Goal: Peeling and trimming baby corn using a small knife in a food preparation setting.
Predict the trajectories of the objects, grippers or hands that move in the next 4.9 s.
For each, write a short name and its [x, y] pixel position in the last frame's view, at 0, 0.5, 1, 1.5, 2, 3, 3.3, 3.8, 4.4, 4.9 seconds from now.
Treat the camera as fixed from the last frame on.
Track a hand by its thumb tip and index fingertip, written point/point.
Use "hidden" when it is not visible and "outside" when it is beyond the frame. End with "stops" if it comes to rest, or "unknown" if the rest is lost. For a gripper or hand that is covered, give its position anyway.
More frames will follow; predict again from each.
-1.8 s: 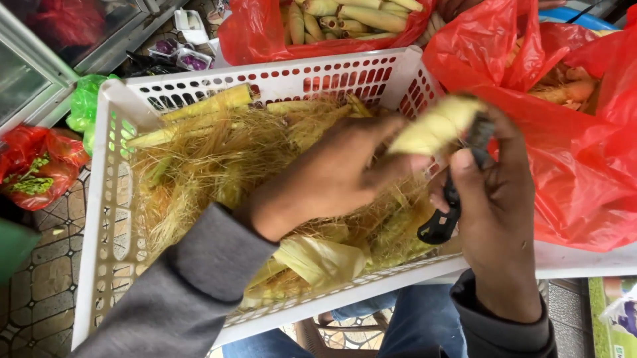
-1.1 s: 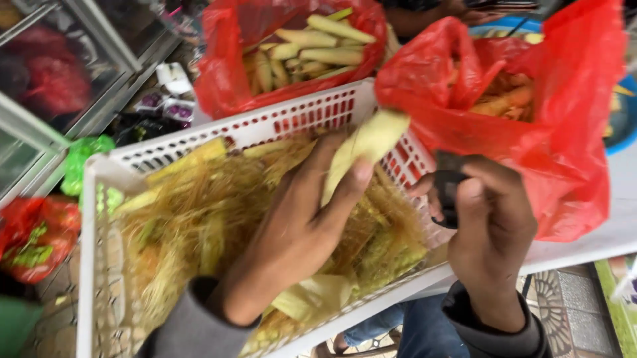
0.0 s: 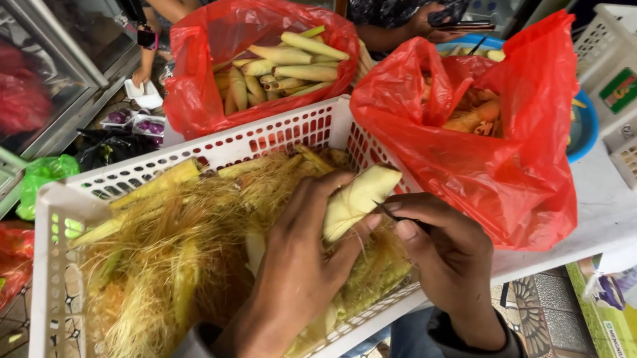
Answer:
small black-handled knife: [393, 214] [390, 216] [393, 216] [398, 213] [395, 210] [395, 210] [400, 213] [394, 218] [393, 219] [381, 226]
plump pale baby corn ear: [356, 202] [360, 201] [367, 202] [364, 201] [359, 198] [359, 196] [356, 205] [360, 207] [361, 201] [356, 218]
left hand: [369, 224]/[349, 178] [365, 233]/[350, 174] [369, 235]/[352, 172] [375, 238]/[351, 185] [350, 225]/[350, 185] [354, 226]/[351, 185] [335, 206]/[371, 201] [335, 203]/[361, 236] [367, 226]/[356, 223] [348, 222]/[352, 250]
right hand: [404, 224]/[394, 211] [398, 224]/[397, 208] [401, 226]/[405, 214] [405, 224]/[410, 213] [402, 223]/[408, 212] [402, 222]/[407, 212] [411, 222]/[410, 210] [401, 226]/[407, 216] [398, 230]/[400, 215] [391, 235]/[392, 226]

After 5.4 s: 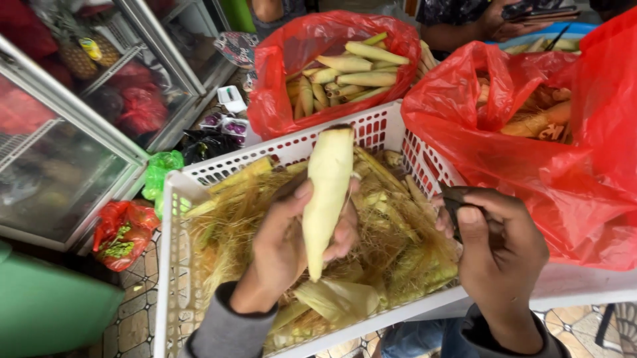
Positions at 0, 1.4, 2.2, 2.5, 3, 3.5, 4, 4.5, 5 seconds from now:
small black-handled knife: [454, 207] [369, 206] [417, 182] [423, 187] [426, 186] [423, 184] [423, 181] [432, 189] [471, 151]
plump pale baby corn ear: [326, 197] [319, 180] [367, 185] [371, 186] [372, 184] [365, 186] [372, 188] [359, 198] [393, 153]
pale cone of corn husk: hidden hidden hidden hidden hidden hidden [329, 201] [258, 174] [248, 164]
left hand: [315, 194]/[348, 189] [342, 205]/[321, 158] [367, 218]/[352, 162] [350, 210]/[350, 174] [355, 211]/[351, 180] [337, 201]/[334, 187] [345, 202]/[328, 176] [263, 169]/[272, 161] [265, 170]/[232, 141]
right hand: [464, 213]/[462, 201] [370, 208]/[366, 203] [381, 166]/[382, 149] [384, 169]/[384, 148] [378, 178]/[386, 158] [383, 177]/[372, 145] [377, 199]/[372, 137] [387, 202]/[390, 145] [441, 134]/[446, 107]

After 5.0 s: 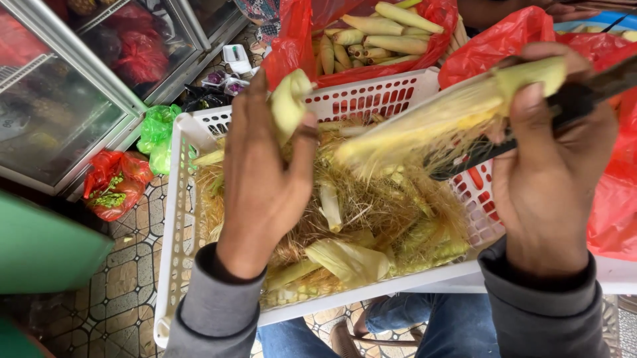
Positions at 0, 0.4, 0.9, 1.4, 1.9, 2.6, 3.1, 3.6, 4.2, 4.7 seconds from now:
small black-handled knife: [552, 114] [523, 116] [462, 153] [491, 141] [503, 133] [514, 120] [516, 122] [525, 123] [532, 128] [507, 142]
plump pale baby corn ear: [453, 111] [433, 128] [386, 187] [411, 157] [415, 153] [418, 142] [418, 113] [417, 93] [420, 77] [412, 71]
pale cone of corn husk: [289, 104] [314, 145] stops
left hand: [305, 115]/[268, 78] [354, 158]/[371, 155] [303, 116]/[307, 131] [415, 202]/[414, 135] [400, 215]/[416, 187] [391, 209]/[396, 211] [414, 225]/[390, 119] [344, 160]/[358, 187] [396, 100]/[404, 134] [310, 25]/[334, 76]
right hand: [527, 89]/[527, 62] [480, 102]/[475, 62] [426, 162]/[411, 98] [446, 146]/[444, 98] [463, 132]/[459, 76] [482, 107]/[473, 60] [488, 108]/[492, 81] [487, 109]/[499, 90] [502, 98]/[517, 96] [520, 77]/[515, 114]

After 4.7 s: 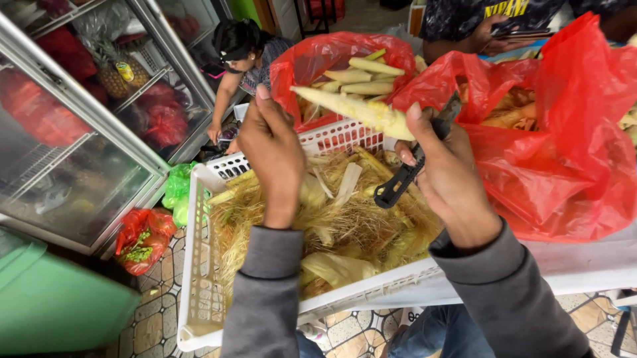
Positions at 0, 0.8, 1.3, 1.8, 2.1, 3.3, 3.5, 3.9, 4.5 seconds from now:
small black-handled knife: [420, 151] outside outside [481, 184] [445, 185] [436, 194] [439, 199] [437, 200] [434, 201]
plump pale baby corn ear: [360, 110] outside outside hidden hidden hidden hidden hidden hidden
hollow green corn husk: hidden hidden hidden hidden hidden [324, 163] [304, 153] [329, 150] hidden
clump of corn silk and husks: [241, 219] [241, 219] [241, 219] [241, 219] [241, 219] [256, 210] [274, 192] [256, 198] [256, 219]
left hand: [267, 94]/[291, 122] [288, 231]/[285, 199] [348, 258]/[355, 218] [379, 213]/[383, 188] [377, 192]/[356, 155] [298, 180]/[295, 171] [303, 174]/[293, 157] [317, 165]/[328, 145] [280, 187]/[255, 158]
right hand: [415, 106]/[421, 131] outside outside [510, 168]/[513, 157] [446, 172]/[447, 168] [437, 179]/[438, 183] [443, 180]/[451, 182] [438, 178]/[441, 173] [432, 176]/[436, 177]

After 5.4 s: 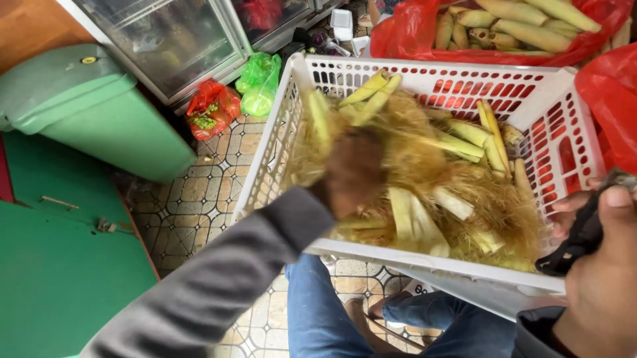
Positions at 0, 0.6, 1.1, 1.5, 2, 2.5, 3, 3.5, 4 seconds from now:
small black-handled knife: [585, 227] [583, 229] [581, 223] [582, 221] [588, 220] [606, 213] [596, 211] [586, 211] [585, 191]
slender yellow-green baby corn ear: hidden hidden hidden hidden [489, 160] [508, 164] [525, 181] [519, 187] [536, 167]
clump of corn silk and husks: [373, 149] [397, 158] [424, 150] [397, 161] [386, 140] stops
left hand: [379, 158]/[372, 145] [406, 149]/[425, 136] [386, 136]/[435, 119] [407, 176]/[413, 150] [477, 173]/[496, 148] [495, 180]/[508, 168] [523, 205]/[540, 173] [523, 208]/[536, 174] [523, 187]/[554, 146]
right hand: [611, 194]/[594, 188] [606, 192]/[602, 199] [603, 193]/[598, 199] [604, 191]/[594, 197] [606, 195]/[584, 188] [613, 206]/outside [565, 196]/[589, 177] [562, 192]/[561, 168] [573, 192]/[589, 189]

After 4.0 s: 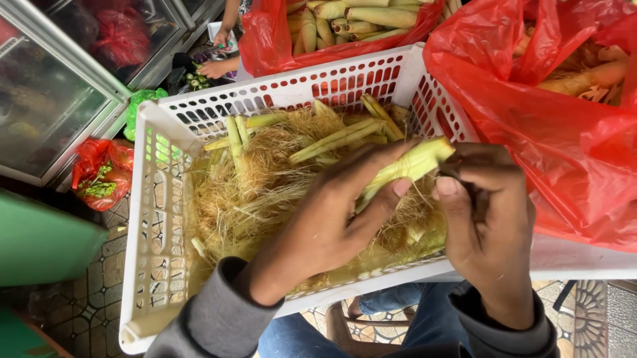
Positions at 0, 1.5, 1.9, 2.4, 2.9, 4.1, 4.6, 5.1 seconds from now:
small black-handled knife: [456, 177] [449, 182] [444, 185] [446, 180] [441, 178] [472, 189] [472, 198] [492, 191]
slender yellow-green baby corn ear: [406, 169] [423, 167] [418, 170] [411, 170] [407, 172] [395, 201] [409, 212] [409, 224]
left hand: [402, 193]/[413, 143] [419, 190]/[415, 149] [412, 191]/[413, 153] [410, 185]/[411, 151] [409, 186]/[411, 150] [397, 170]/[400, 202] [421, 184]/[442, 204] [423, 184]/[447, 192]
right hand: [446, 182]/[458, 173] [453, 192]/[458, 182] [452, 194]/[453, 179] [450, 190]/[456, 177] [449, 190]/[451, 176] [459, 194]/[441, 153] [448, 200]/[437, 178] [465, 196]/[459, 186]

